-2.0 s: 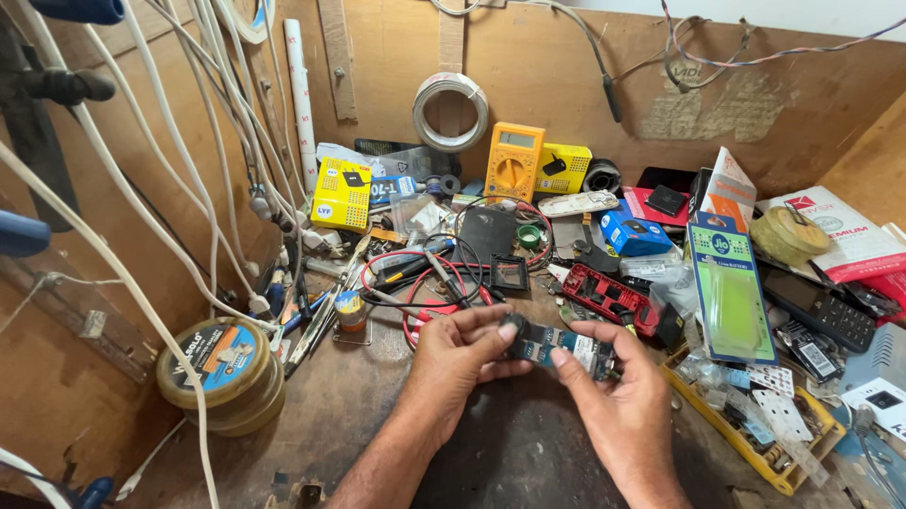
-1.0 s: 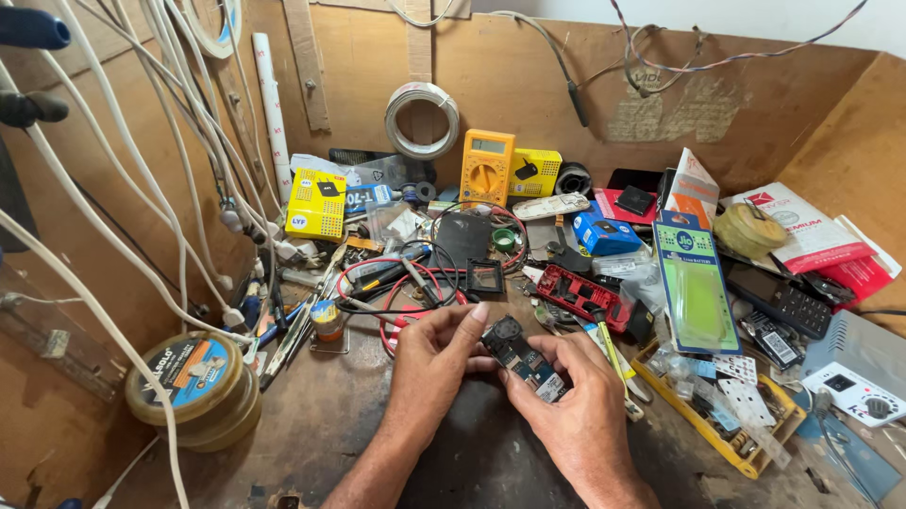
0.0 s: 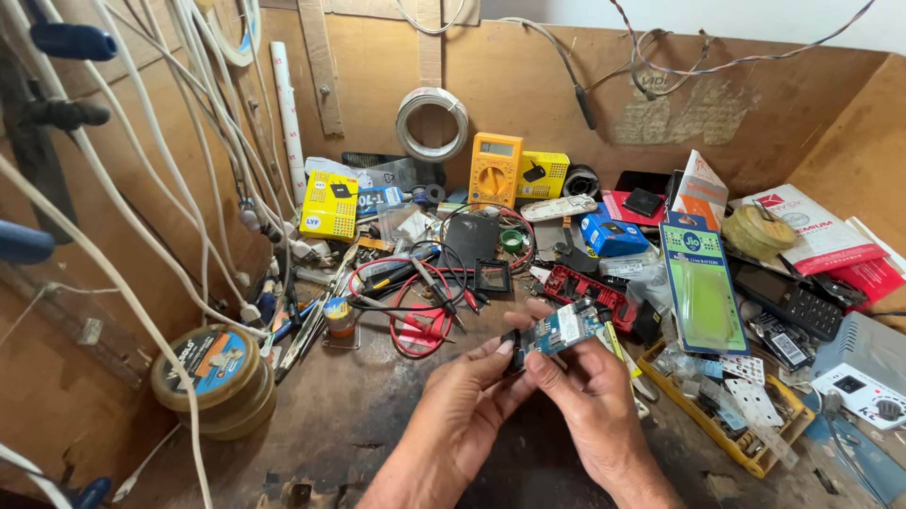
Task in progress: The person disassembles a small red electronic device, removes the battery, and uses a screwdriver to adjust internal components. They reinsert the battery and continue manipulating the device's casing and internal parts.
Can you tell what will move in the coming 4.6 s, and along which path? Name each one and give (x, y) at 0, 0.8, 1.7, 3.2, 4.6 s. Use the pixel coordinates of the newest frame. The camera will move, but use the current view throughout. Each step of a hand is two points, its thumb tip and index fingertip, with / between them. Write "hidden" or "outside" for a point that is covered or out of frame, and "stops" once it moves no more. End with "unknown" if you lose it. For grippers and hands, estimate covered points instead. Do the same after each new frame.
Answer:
phone circuit board with screen: (556, 332) (574, 315) (620, 312) (526, 303) (514, 302)
red phone casing: (590, 294) (590, 294) (594, 288) (498, 300) (511, 310)
left hand: (504, 345)/(512, 339) (467, 293)/(469, 293) (577, 312)/(567, 262) (467, 295)/(487, 271) (470, 297)/(488, 278)
right hand: (531, 352)/(527, 309) (551, 342)/(557, 303) (590, 332)/(617, 296) (526, 329)/(538, 287) (520, 332)/(523, 288)

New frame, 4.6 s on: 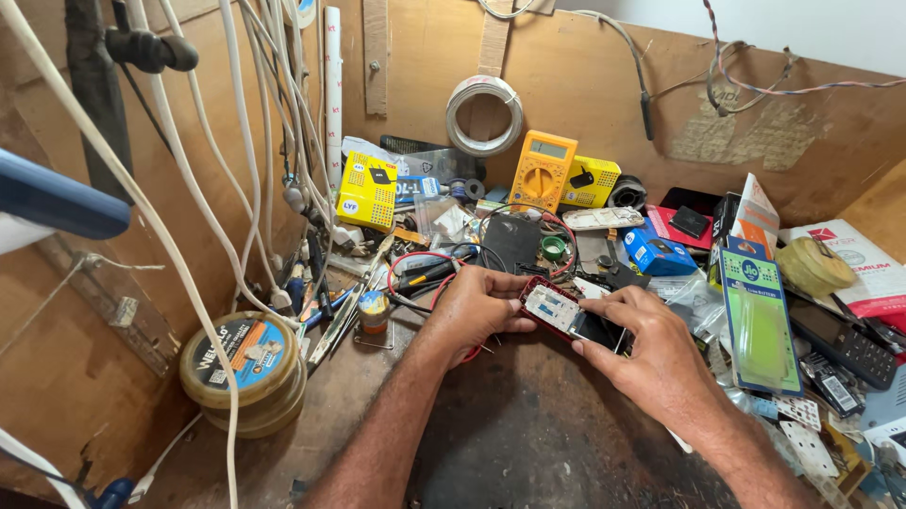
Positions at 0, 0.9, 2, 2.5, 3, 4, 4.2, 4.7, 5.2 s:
phone circuit board with screen: (575, 318) (571, 314) (567, 305) (567, 302) (563, 299) (560, 300) stops
red phone casing: (566, 325) (562, 321) (559, 314) (563, 311) (562, 306) (559, 306) (558, 305) (555, 303) (552, 300)
left hand: (522, 306)/(540, 288) (517, 308)/(536, 285) (533, 295)/(532, 284) (536, 291)/(537, 287) (533, 289)/(533, 286) (531, 285)/(533, 284) stops
right hand: (580, 351)/(585, 304) (572, 344)/(577, 299) (566, 333)/(563, 286) (571, 334)/(566, 288) (595, 322)/(598, 265) (621, 287)/(596, 291) (617, 294)/(598, 294) (610, 294)/(599, 294) (598, 305)/(590, 294)

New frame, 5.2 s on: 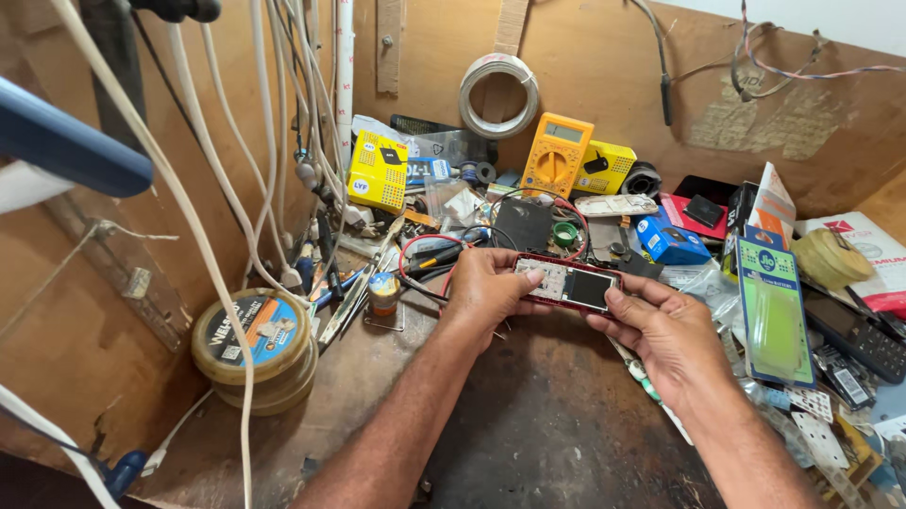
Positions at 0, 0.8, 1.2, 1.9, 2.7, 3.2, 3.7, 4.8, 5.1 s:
phone circuit board with screen: (566, 284) (564, 288) (536, 277) (534, 280) (542, 280) (543, 284) (554, 288) stops
red phone casing: (566, 287) (565, 294) (546, 302) (547, 302) (549, 301) (550, 304) (557, 304) stops
right hand: (613, 293)/(604, 281) (594, 273)/(593, 263) (537, 258)/(539, 253) (535, 259)/(539, 255) (547, 262)/(545, 256) (548, 272)/(542, 258) (558, 275)/(554, 268) (558, 274)/(553, 263) (561, 271)/(558, 260)

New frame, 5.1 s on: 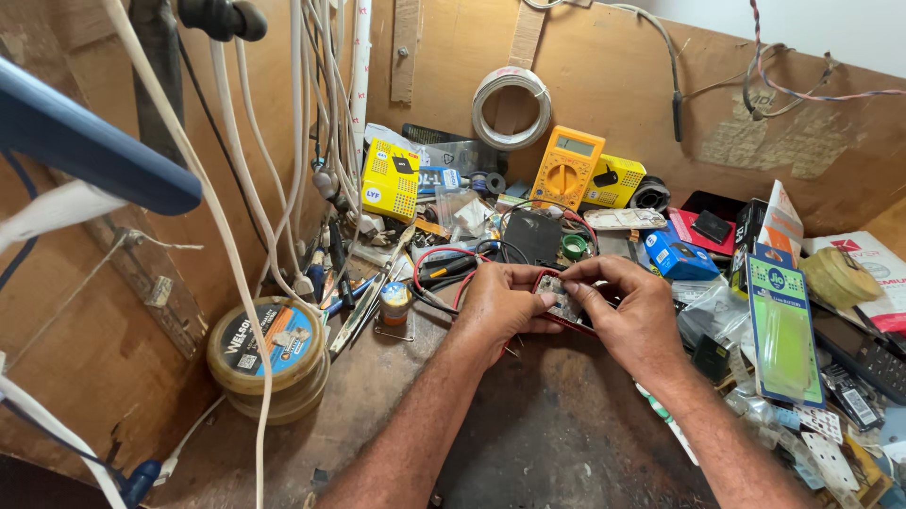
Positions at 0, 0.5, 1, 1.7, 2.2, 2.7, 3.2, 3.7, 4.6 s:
phone circuit board with screen: (566, 300) (577, 303) (577, 304) (569, 300) (554, 292) (559, 298) (567, 301) (555, 296) (548, 293)
right hand: (573, 286)/(569, 275) (587, 282)/(585, 277) (586, 285)/(587, 282) (571, 286)/(576, 275) (552, 283)/(563, 280) (564, 280)/(571, 274) (572, 280)/(575, 273) (562, 285)/(568, 276) (556, 290)/(558, 278)

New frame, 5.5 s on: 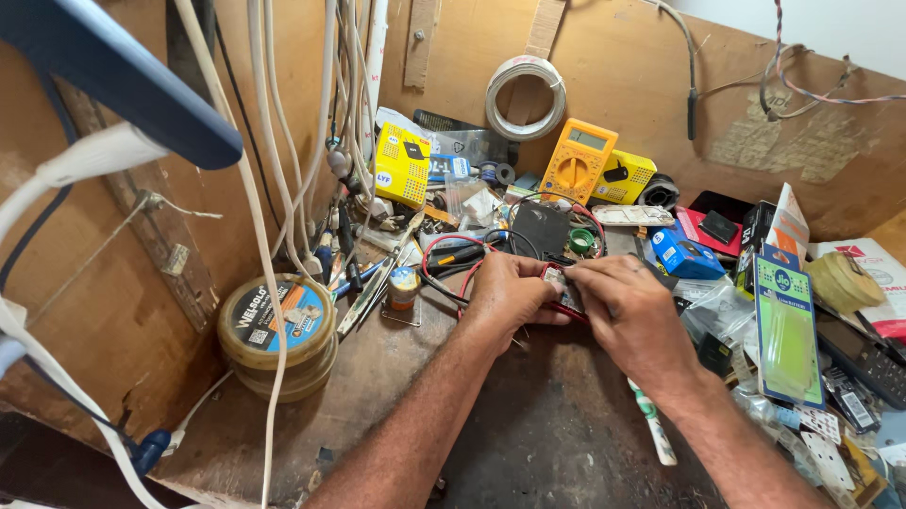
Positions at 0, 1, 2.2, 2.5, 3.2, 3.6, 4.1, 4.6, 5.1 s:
phone circuit board with screen: (561, 288) (577, 296) (578, 295) (580, 292) (584, 287) (581, 265) (595, 259) (580, 271) (576, 263)
red phone casing: (568, 307) (575, 309) (577, 309) (580, 305) (583, 299) (581, 269) (596, 263) (581, 273) (577, 265)
left hand: (560, 287)/(566, 279) (561, 283)/(566, 274) (556, 284)/(554, 278) (564, 281)/(567, 268) (556, 283)/(561, 269) (548, 272)/(554, 246) (563, 278)/(554, 256) (569, 282)/(564, 278) (566, 275)/(567, 273)
right hand: (581, 289)/(573, 269) (586, 278)/(586, 263) (571, 284)/(573, 279) (574, 294)/(579, 279) (574, 289)/(583, 256) (623, 277)/(659, 257) (595, 267)/(589, 265) (578, 283)/(572, 277) (580, 292)/(580, 284)

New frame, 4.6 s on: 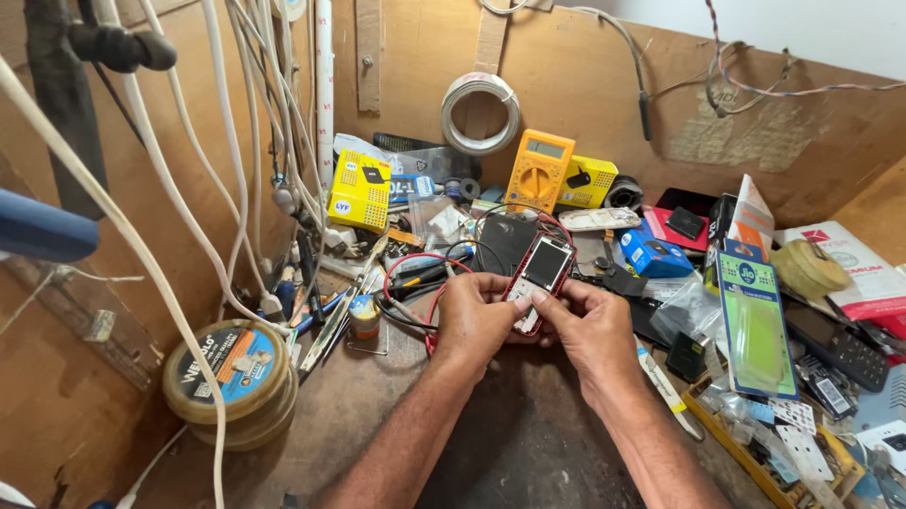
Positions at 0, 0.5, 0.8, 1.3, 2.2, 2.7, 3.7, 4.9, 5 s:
phone circuit board with screen: (538, 283) (534, 276) (535, 283) (526, 292) (522, 288) (524, 292) (518, 292) stops
red phone casing: (539, 286) (535, 277) (535, 284) (527, 292) (529, 287) (525, 293) stops
yellow-green screwdriver: (624, 376) (624, 376) (624, 376) (624, 376) (624, 376) (624, 376) (646, 290) (618, 317) (622, 314)
left hand: (529, 296)/(525, 291) (524, 288)/(527, 286) (533, 292)/(524, 272) (528, 302)/(522, 283) (531, 295)/(524, 279) (532, 298)/(523, 281) (531, 295)/(536, 281) stops
right hand: (536, 296)/(531, 290) (539, 304)/(540, 296) (550, 307)/(547, 297) (539, 308)/(543, 306) (539, 314)/(550, 290) (703, 311)/(695, 305) (612, 289)/(610, 285) (574, 307)/(578, 301) (579, 302)/(579, 302)

